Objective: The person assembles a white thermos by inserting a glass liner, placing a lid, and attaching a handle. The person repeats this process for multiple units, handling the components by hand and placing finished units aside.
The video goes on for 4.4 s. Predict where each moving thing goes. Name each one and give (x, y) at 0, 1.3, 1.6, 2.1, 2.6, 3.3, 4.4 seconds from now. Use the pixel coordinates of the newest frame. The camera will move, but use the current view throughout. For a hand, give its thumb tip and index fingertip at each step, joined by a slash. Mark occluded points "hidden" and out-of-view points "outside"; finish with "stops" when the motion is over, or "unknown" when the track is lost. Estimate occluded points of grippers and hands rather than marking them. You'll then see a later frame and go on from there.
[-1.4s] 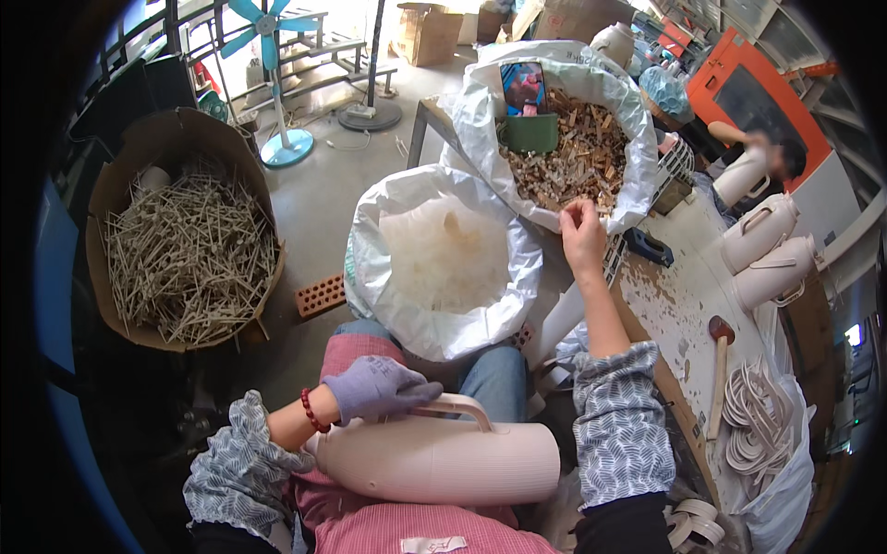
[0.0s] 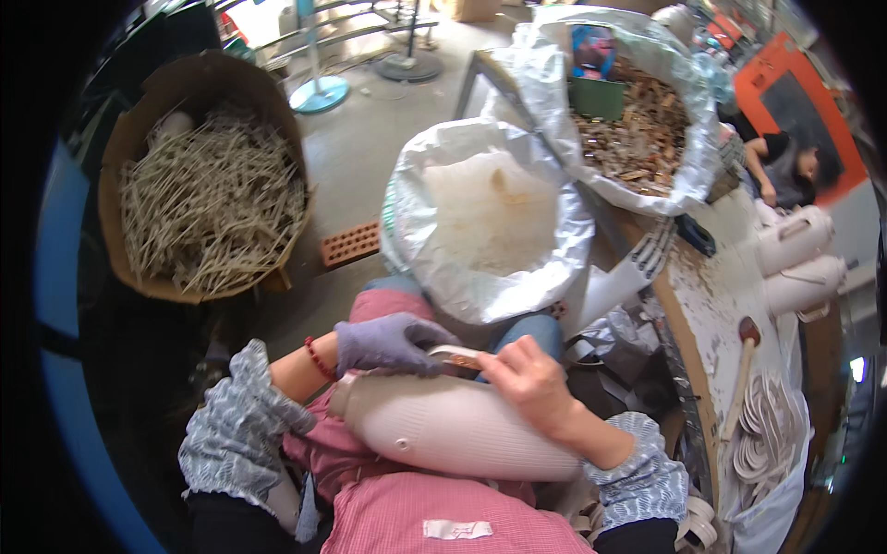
white thermos shell: (455, 427) (441, 386) (439, 396) (464, 407) (456, 411) (528, 429) (636, 341)
wooden-handled mallet: (741, 368) (741, 368) (741, 368) (741, 368) (741, 368) (741, 368) (732, 347)
copper-coloured trim strip: (464, 360) (456, 420) (421, 439) (441, 437) (432, 454) hidden (652, 281)
left hand: (443, 372)/(454, 351) (419, 449)/(441, 410) (400, 461)/(407, 422) (419, 461)/(434, 429) (409, 470)/(424, 435) (443, 401)/(464, 356) (543, 250)/(577, 215)
right hand: (493, 376)/(485, 357) (459, 436)/(452, 416) (436, 461)/(435, 443) (445, 474)/(453, 439) (450, 464)/(452, 459) (540, 428)/(553, 400) (732, 384)/(736, 380)

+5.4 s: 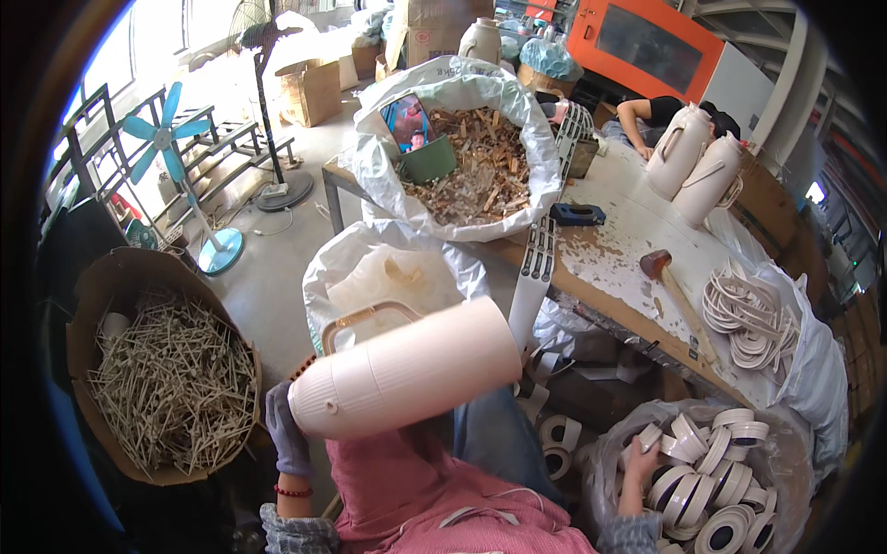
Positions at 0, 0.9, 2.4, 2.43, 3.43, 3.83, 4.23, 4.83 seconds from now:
white thermos shell: (405, 370) (413, 438) (451, 488) (451, 488) (446, 505) (497, 511) (399, 489) (688, 180)
white U-shaped carry handle: hidden hidden (769, 173) (752, 167) (438, 341) (463, 362) (274, 269) (724, 130)
left hand: (283, 397)/(292, 391) (345, 508)/(343, 486) (91, 422)/(52, 318) (143, 421)/(79, 304) (389, 443)/(390, 438) (445, 478)/(448, 468) (334, 431)/(344, 416) (356, 444)/(363, 424)
right hand: (636, 438)/(656, 440) (478, 382)/(466, 395) (775, 176)/(762, 158) (762, 170)/(744, 147) (488, 419)/(462, 401) (538, 439)/(512, 428) (437, 376)/(418, 331) (699, 179)/(716, 168)

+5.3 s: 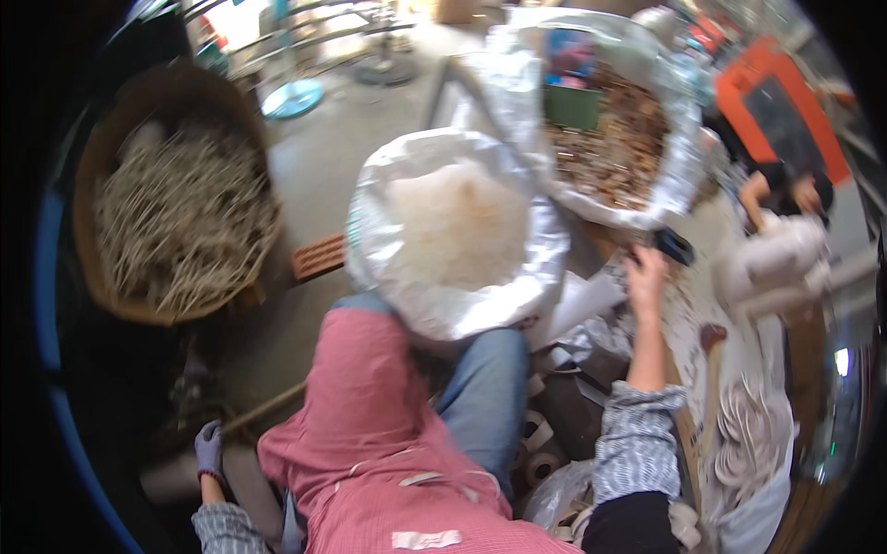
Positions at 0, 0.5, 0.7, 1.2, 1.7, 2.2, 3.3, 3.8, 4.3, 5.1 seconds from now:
white thermos shell: (252, 492) (253, 474) (251, 493) (381, 349) (440, 365) (415, 369) (429, 468) (341, 343) (99, 107) (499, 320)
black label sticker: hidden hidden hidden hidden (462, 356) (411, 367) hidden hidden hidden hidden
translucent sealing ring: hidden hidden hidden hidden hidden hidden hidden hidden (510, 252) (601, 329)
left hand: (221, 427)/(220, 421) (248, 458)/(233, 442) (247, 469)/(239, 462) (378, 490)/(379, 486) (441, 267)/(449, 218) (411, 330)/(423, 265) (186, 298)/(209, 215) (210, 337)/(187, 325) (133, 171)/(117, 129) (565, 374)/(615, 290)
right hand: (627, 263)/(636, 250) (659, 251)/(661, 247) (647, 271)/(650, 269) (438, 345)/(467, 263) (463, 390)/(480, 359) (433, 364)/(438, 367) (433, 384)/(439, 343) (465, 260)/(479, 247) (505, 272)/(506, 270) (586, 350)/(588, 324)

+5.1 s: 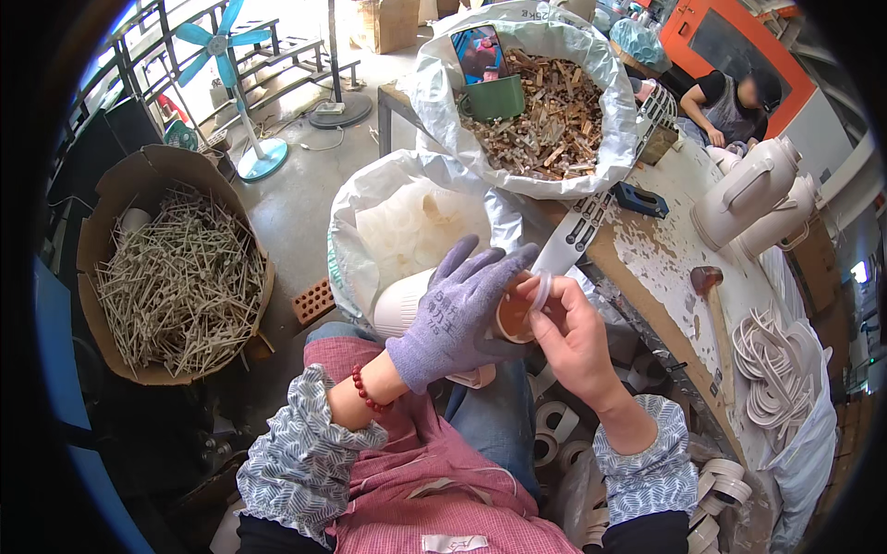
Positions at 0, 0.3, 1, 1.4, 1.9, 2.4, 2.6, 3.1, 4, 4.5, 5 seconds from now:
white thermos shell: (432, 307) (424, 315) (382, 281) (386, 397) (375, 410) (444, 442) (439, 446) (434, 455) (442, 426) (426, 427) (408, 445)
copper-coloured trim strip: hidden hidden hidden hidden hidden hidden (465, 312) (420, 383) hidden hidden hidden
copper-coloured trim strip: hidden hidden hidden hidden hidden hidden hidden hidden hidden (485, 221) (397, 399)
translucent sealing ring: (541, 291) (507, 326) hidden hidden hidden hidden hidden hidden hidden hidden hidden
left hand: (522, 344)/(534, 248) (509, 351)/(535, 274) (325, 188)/(293, 142) (278, 343)/(278, 320) (340, 386)/(333, 354) (434, 385)/(437, 361) (420, 395)/(425, 352) (416, 401)/(418, 362) (416, 419)/(415, 389) (382, 393)/(386, 362) (386, 399)/(393, 368)
right hand: (532, 315)/(526, 290) (513, 337)/(507, 328) (550, 330)/(544, 285) (437, 370)/(431, 337) (563, 167)/(558, 159) (543, 164)/(550, 159) (462, 315)/(459, 306) (438, 388)/(431, 376) (567, 138)/(560, 132) (490, 240)/(493, 240) (398, 397)/(374, 383)

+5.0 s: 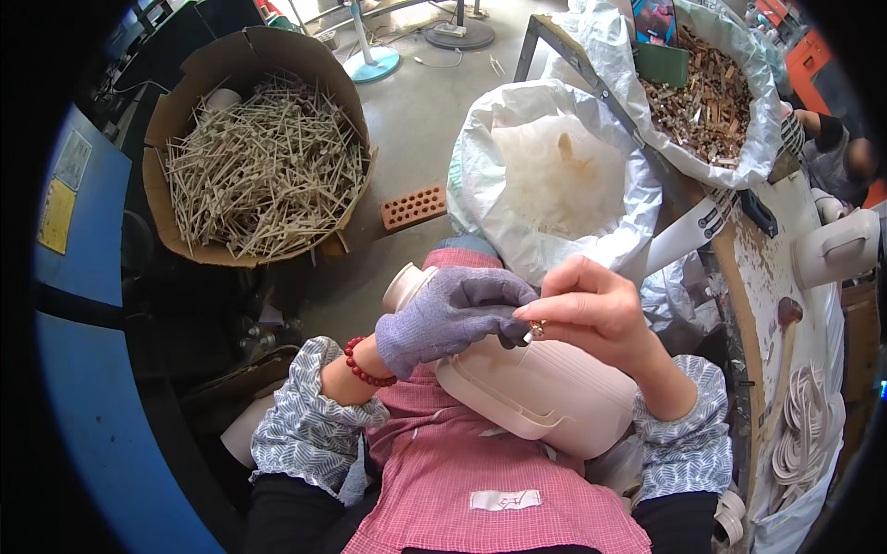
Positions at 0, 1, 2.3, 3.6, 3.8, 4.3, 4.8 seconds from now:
white thermos shell: (527, 385) (552, 388) (625, 305) (494, 211) (506, 239) (519, 334) (552, 416)
round white thermos base cap: hidden hidden (685, 484) (707, 259) (710, 278) hidden hidden
copper-coloured trim strip: (535, 331) hidden (680, 244) (487, 89) (531, 138) (648, 321) hidden
left hand: (519, 328)/(533, 297) (504, 365)/(531, 305) (587, 191)/(596, 180) (272, 162)/(303, 150) (335, 203)/(374, 187) (504, 355)/(571, 250) (631, 484)/(691, 430)
right hand: (538, 330)/(525, 307) (603, 393)/(608, 356) (701, 468)/(716, 464) (697, 274)/(690, 246) (679, 321)/(717, 272) (748, 327)/(747, 322) (789, 388)/(790, 373)

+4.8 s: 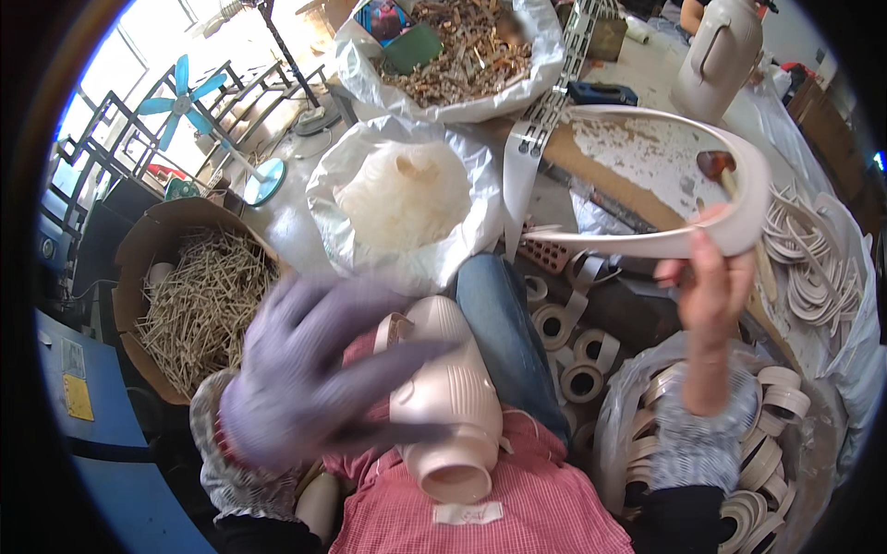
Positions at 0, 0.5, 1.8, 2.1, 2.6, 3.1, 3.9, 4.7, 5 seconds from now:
white thermos shell: (443, 395) (443, 395) (473, 394) (381, 353) (709, 83) (692, 40) stops
white thermos shell: (317, 504) (317, 504) (317, 504) hidden hidden hidden (329, 510) (379, 498) (379, 498)
white thermos shell: hidden hidden outside outside outside outside outside (346, 542) (251, 447)
white U-shaped carry handle: (748, 194) (465, 227) (383, 263) (216, 246) (662, 20) hidden hidden hidden hidden
left hand: (439, 430)/(438, 354) (372, 358)/(371, 336) (379, 371)/(386, 366) (256, 296)/(283, 285) (353, 285)/(356, 253) (296, 429)/(283, 418) (327, 520)/(326, 529) (366, 506)/(355, 515) (284, 471)/(267, 460)
right hand: (700, 231)/(692, 214) (494, 308)/(477, 298) (462, 334)/(445, 329) (399, 252)/(385, 207) (758, 90)/(775, 71) (549, 140)/(554, 125) (597, 106)/(599, 98) (509, 213)/(500, 209) (396, 266)/(375, 220)

